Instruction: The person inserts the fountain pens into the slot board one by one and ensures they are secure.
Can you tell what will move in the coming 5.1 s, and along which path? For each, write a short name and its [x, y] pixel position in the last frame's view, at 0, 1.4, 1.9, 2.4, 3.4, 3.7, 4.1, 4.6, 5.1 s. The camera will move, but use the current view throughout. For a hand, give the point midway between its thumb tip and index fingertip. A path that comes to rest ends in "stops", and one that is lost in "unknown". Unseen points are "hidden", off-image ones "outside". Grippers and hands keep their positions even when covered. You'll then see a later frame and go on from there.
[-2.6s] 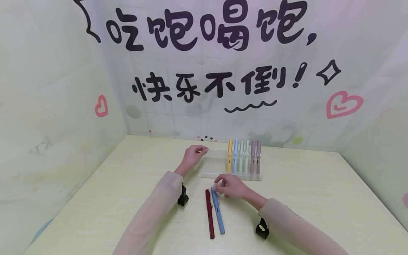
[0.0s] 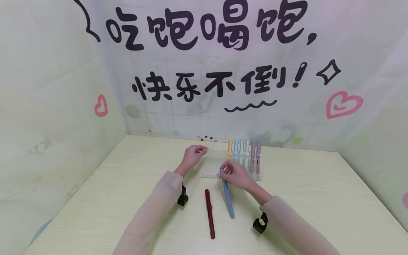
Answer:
slate blue fountain pen: [228, 194] [229, 161] [229, 153] [228, 152] [225, 156] stops
right hand: [214, 172] [222, 142] [225, 134] [223, 135] [218, 142] stops

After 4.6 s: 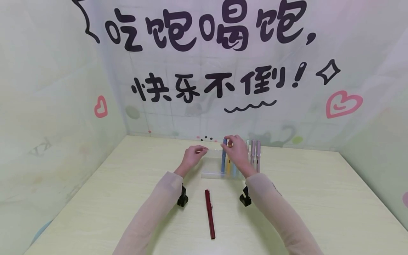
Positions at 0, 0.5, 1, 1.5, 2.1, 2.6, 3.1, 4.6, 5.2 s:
right hand: [217, 141] [217, 141] [217, 141] [220, 137] [224, 150] [216, 175] [206, 187] [196, 196] [198, 191]

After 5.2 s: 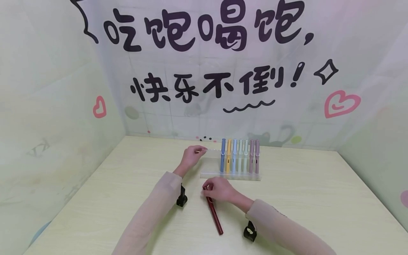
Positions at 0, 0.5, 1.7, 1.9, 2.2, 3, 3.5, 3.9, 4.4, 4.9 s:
dark red fountain pen: [214, 211] [217, 206] [223, 164] [222, 160] [222, 155] [221, 153] [219, 156] stops
right hand: [197, 191] [201, 185] [215, 145] [216, 142] [215, 136] [214, 137] [211, 140] stops

